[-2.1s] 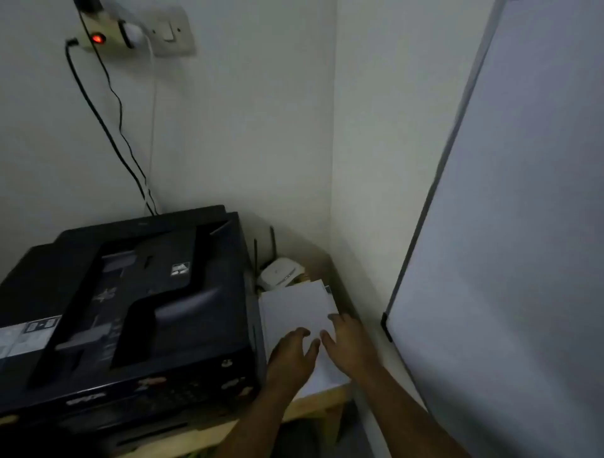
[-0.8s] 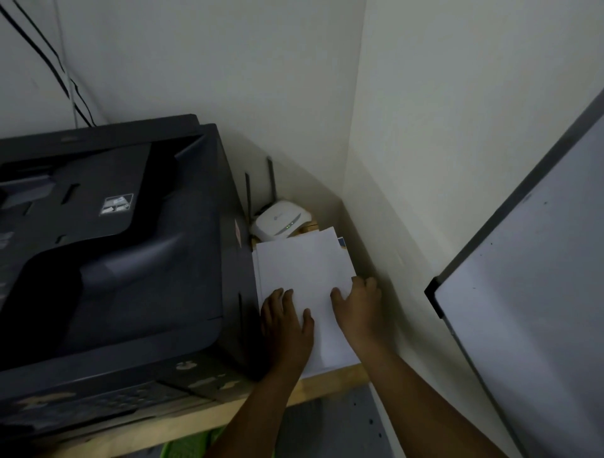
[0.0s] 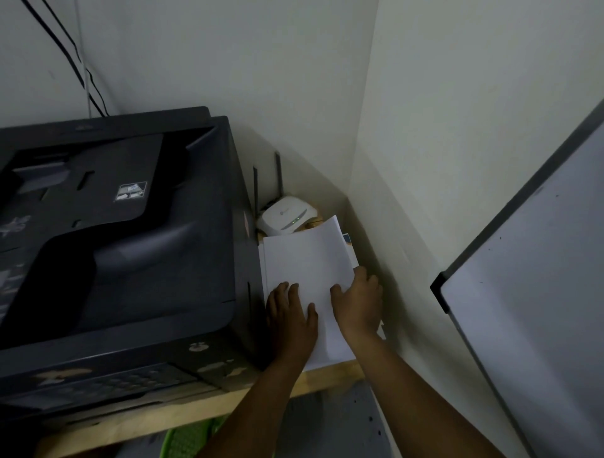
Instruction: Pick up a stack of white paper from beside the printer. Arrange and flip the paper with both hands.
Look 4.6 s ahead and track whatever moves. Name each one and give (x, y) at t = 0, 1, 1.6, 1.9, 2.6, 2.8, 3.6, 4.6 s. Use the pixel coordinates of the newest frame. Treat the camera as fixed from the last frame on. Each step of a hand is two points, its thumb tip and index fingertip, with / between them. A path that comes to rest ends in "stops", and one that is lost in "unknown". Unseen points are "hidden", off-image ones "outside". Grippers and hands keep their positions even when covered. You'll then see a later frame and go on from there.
stack of white paper: (311, 288) (306, 278) (332, 150) (225, 12) outside outside outside outside
left hand: (312, 305)/(296, 287) (311, 297)/(292, 283) (316, 169)/(277, 157) outside/(84, 18) outside outside outside outside
right hand: (336, 283)/(354, 274) (333, 274)/(335, 262) (391, 143)/(398, 124) outside outside outside outside outside

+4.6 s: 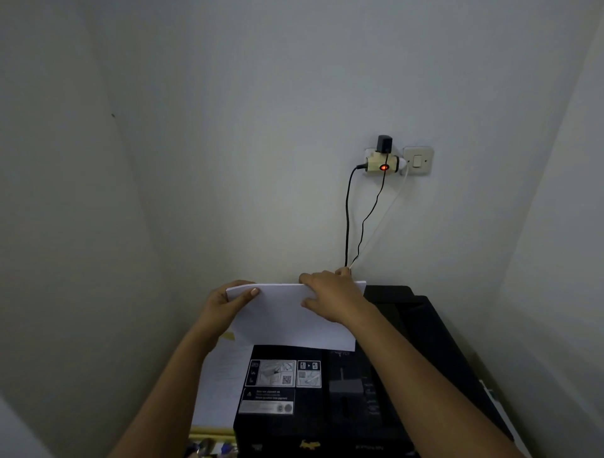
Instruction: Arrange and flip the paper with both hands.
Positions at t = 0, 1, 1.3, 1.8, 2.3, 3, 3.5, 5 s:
stack of white paper: (293, 316) (292, 313) (289, 308) (289, 311) (289, 312) (310, 289) (323, 292) (373, 315)
left hand: (255, 289)/(258, 290) (257, 311)/(252, 299) (256, 306)/(251, 298) (258, 309)/(249, 300) (257, 314)/(250, 307) (281, 265)/(276, 260) (302, 265)/(297, 260) (357, 310)/(346, 299)
right hand: (302, 297)/(305, 288) (335, 303)/(334, 293) (332, 299)/(330, 290) (331, 303)/(331, 293) (330, 308)/(330, 298) (358, 287)/(363, 283) (342, 276)/(343, 269) (408, 316)/(404, 311)

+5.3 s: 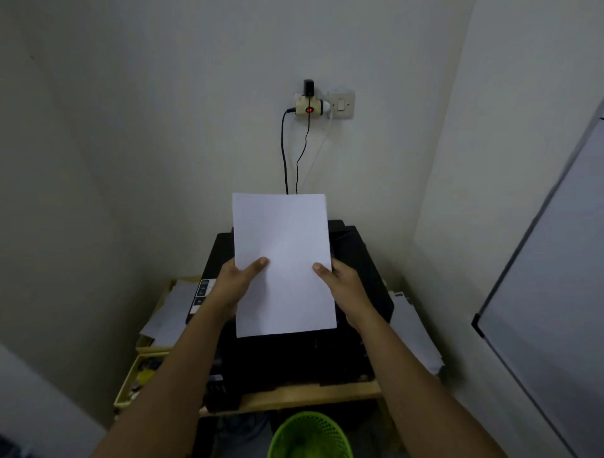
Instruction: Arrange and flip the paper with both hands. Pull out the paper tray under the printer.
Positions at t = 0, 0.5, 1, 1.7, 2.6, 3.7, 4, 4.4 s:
stack of white paper: (283, 264) (237, 350) (220, 414) (219, 424) (224, 422) (233, 423) (245, 423) (257, 425)
left hand: (266, 258)/(258, 254) (220, 344)/(218, 344) (204, 408)/(204, 408) (207, 419)/(208, 410) (209, 417)/(210, 408) (221, 416)/(221, 413) (237, 412)/(243, 408) (247, 416)/(250, 411)
right hand: (318, 263)/(314, 260) (312, 342)/(307, 343) (302, 380)/(300, 374) (303, 371)/(305, 374) (309, 367)/(307, 368) (309, 375)/(310, 385) (312, 385)/(318, 368) (311, 382)/(315, 368)

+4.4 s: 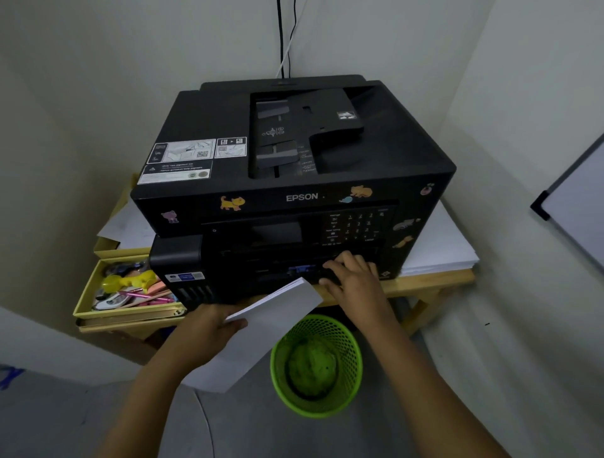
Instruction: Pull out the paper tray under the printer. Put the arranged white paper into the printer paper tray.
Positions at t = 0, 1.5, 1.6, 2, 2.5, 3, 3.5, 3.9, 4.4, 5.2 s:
stack of white paper: (257, 330) (283, 336) (284, 341) (282, 371) (283, 394) (275, 408) (285, 369) (294, 373) (296, 371) (298, 362)
black printer paper tray: (302, 279) (313, 290) (314, 294) (315, 311) (318, 324) (322, 326) (379, 304) stops
left hand: (243, 320)/(247, 315) (264, 334)/(260, 333) (265, 339)/(261, 336) (267, 367)/(263, 359) (270, 386)/(266, 375) (257, 394)/(259, 389) (259, 365)/(251, 351) (272, 363)/(257, 350) (273, 364)/(258, 350) (277, 353)/(263, 349)
right hand: (325, 279)/(328, 264) (334, 322)/(337, 303) (334, 327)/(337, 307) (340, 353)/(341, 331) (347, 372)/(344, 352) (345, 379)/(344, 349) (341, 345)/(337, 319) (340, 340)/(346, 317) (339, 334)/(339, 308) (340, 334)/(348, 314)

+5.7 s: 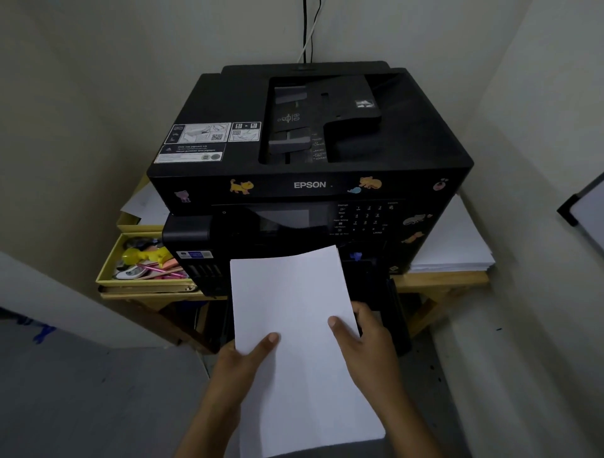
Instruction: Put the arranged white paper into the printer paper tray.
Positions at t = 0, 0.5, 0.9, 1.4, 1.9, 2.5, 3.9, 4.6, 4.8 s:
stack of white paper: (300, 347) (300, 347) (301, 347) (310, 344) (315, 341) (320, 341) (340, 351) (333, 350) (331, 345)
stack of white paper: hidden hidden hidden hidden hidden hidden (239, 377) (216, 378) (206, 376)
left hand: (276, 335)/(267, 332) (278, 335)/(268, 333) (280, 336)/(269, 330) (259, 322)/(260, 329) (258, 322)/(269, 334) (256, 320)/(263, 335) (214, 338)/(218, 347) (182, 351)/(185, 361) (169, 352)/(172, 361)
right hand: (333, 319)/(338, 304) (334, 318)/(342, 307) (335, 317)/(339, 314) (349, 315)/(349, 312) (355, 308)/(357, 291) (353, 311)/(358, 287) (371, 316)/(367, 297) (363, 315)/(360, 302) (357, 313)/(354, 299)

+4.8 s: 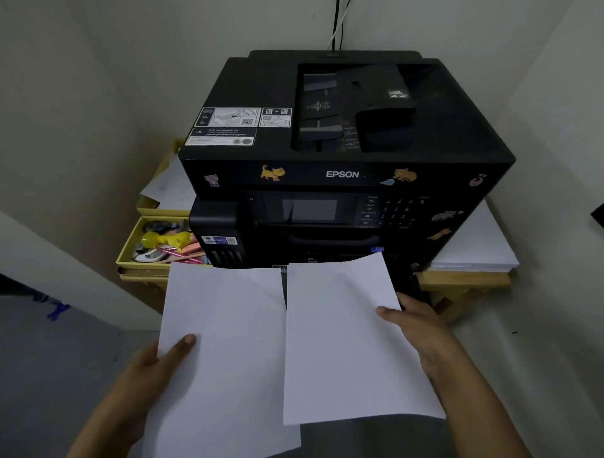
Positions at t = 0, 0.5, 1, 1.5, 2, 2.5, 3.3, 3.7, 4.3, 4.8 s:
stack of white paper: (351, 338) (342, 316) (335, 301) (335, 298) (334, 292) (335, 278) stops
stack of white paper: (228, 361) (223, 352) (220, 352) (220, 353) (219, 352) (217, 350) (208, 345) (210, 347) (216, 346) (228, 347)
left hand: (194, 335)/(196, 345) (191, 328)/(192, 338) (189, 327)/(190, 337) (189, 329)/(191, 338) (188, 327)/(190, 337) (187, 326)/(189, 338) (178, 321)/(182, 328) (180, 324)/(184, 332) (187, 323)/(189, 333) (203, 321)/(204, 330)
right hand: (380, 308)/(376, 293) (369, 292)/(365, 281) (362, 275)/(360, 270) (372, 283)/(371, 291) (373, 298)/(371, 300) (369, 273)/(368, 276) (378, 292)/(374, 287) (362, 317)/(378, 278) (356, 320)/(352, 302) (358, 321)/(354, 304)

